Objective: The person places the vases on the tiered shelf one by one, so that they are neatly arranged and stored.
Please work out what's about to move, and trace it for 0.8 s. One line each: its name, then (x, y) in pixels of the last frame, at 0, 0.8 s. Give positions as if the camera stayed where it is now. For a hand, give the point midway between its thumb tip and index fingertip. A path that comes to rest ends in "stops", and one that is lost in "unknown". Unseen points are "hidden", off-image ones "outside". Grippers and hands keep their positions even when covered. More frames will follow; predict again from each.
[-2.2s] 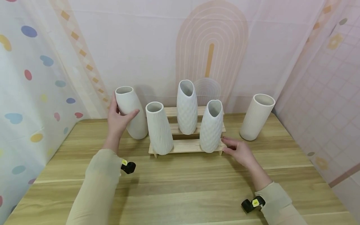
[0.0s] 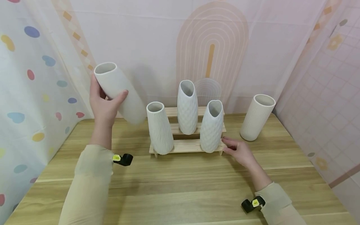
tall smooth white vase: (120, 93) (146, 81)
left hand: (108, 81) (132, 69)

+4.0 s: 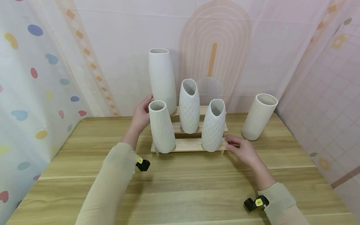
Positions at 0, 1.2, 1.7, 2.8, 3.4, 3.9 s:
left hand: (148, 102) (142, 137) (146, 142) (145, 146) stops
right hand: (217, 140) (251, 122) (263, 114) (260, 104) (257, 105) (255, 102)

